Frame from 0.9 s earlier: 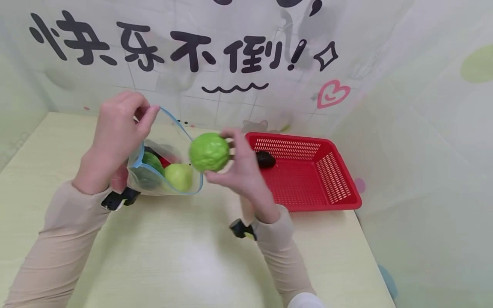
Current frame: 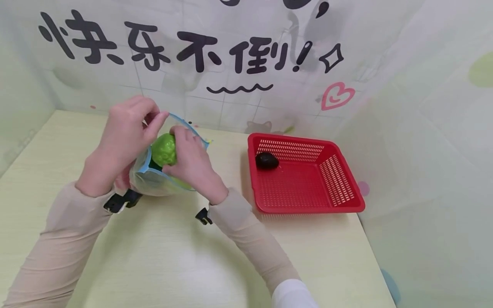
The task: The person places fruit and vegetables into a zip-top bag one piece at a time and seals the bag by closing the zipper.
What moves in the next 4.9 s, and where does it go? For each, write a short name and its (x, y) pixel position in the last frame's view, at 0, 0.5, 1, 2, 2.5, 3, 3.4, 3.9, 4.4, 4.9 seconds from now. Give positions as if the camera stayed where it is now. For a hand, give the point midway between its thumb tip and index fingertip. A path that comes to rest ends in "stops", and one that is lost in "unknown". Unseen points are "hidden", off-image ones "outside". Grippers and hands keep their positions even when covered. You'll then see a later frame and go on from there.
dark avocado: (267, 161) (267, 161) (267, 161) (267, 161) (266, 159) (267, 160) (276, 151) (224, 152) (171, 160) (157, 159)
right hand: (161, 150) (156, 146) (192, 158) (264, 151) (260, 160) (261, 160) (270, 153) (221, 153) (169, 160) (151, 159)

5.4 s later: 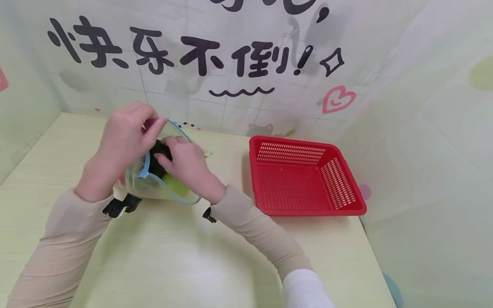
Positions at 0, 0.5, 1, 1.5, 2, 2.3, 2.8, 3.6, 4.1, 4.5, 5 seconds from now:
clear zip-top bag with blue zipper: (158, 169) (155, 164) (155, 164) (154, 159) (156, 150) (173, 153) (183, 154) (182, 171) (179, 170) (172, 181) (177, 185)
bumpy green fruit: (171, 150) (171, 150) (171, 150) (163, 149) hidden hidden hidden (173, 181) (173, 184) stops
dark avocado: (159, 157) (155, 155) (155, 155) (148, 150) (154, 145) (166, 144) (177, 143) (183, 156) (177, 157) (156, 165) (153, 170)
left hand: (152, 121) (137, 116) (136, 115) (125, 110) (120, 105) (106, 128) (108, 142) (113, 116) (112, 101) (223, 129) (232, 133)
right hand: (154, 150) (185, 143) (189, 153) (195, 146) (208, 131) (222, 126) (238, 128) (253, 138) (239, 133) (236, 135) (232, 138)

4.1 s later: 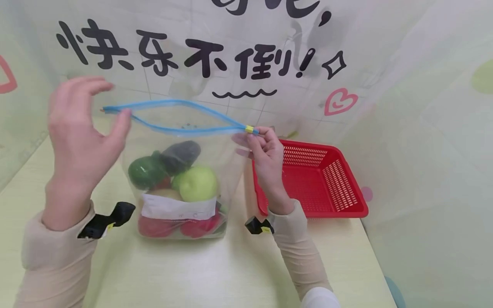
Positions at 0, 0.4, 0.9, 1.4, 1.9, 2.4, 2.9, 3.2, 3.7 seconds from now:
clear zip-top bag with blue zipper: (183, 169) (176, 181) (181, 184) (184, 180) (193, 174) (198, 173) (196, 173) (201, 179) (198, 176)
bumpy green fruit: (179, 181) (180, 182) (182, 183) (184, 184) (197, 176) (205, 176) (204, 174) (208, 178) (210, 175)
dark avocado: (181, 157) (160, 164) (158, 169) (172, 163) (186, 158) (194, 157) (193, 156) (192, 163) (192, 157)
left hand: (119, 101) (227, 129) (236, 134) (217, 126) (179, 122) (134, 115) (128, 121) (163, 176) (165, 175)
right hand: (242, 134) (239, 135) (235, 138) (240, 131) (247, 132) (260, 135) (259, 133) (259, 132) (245, 151)

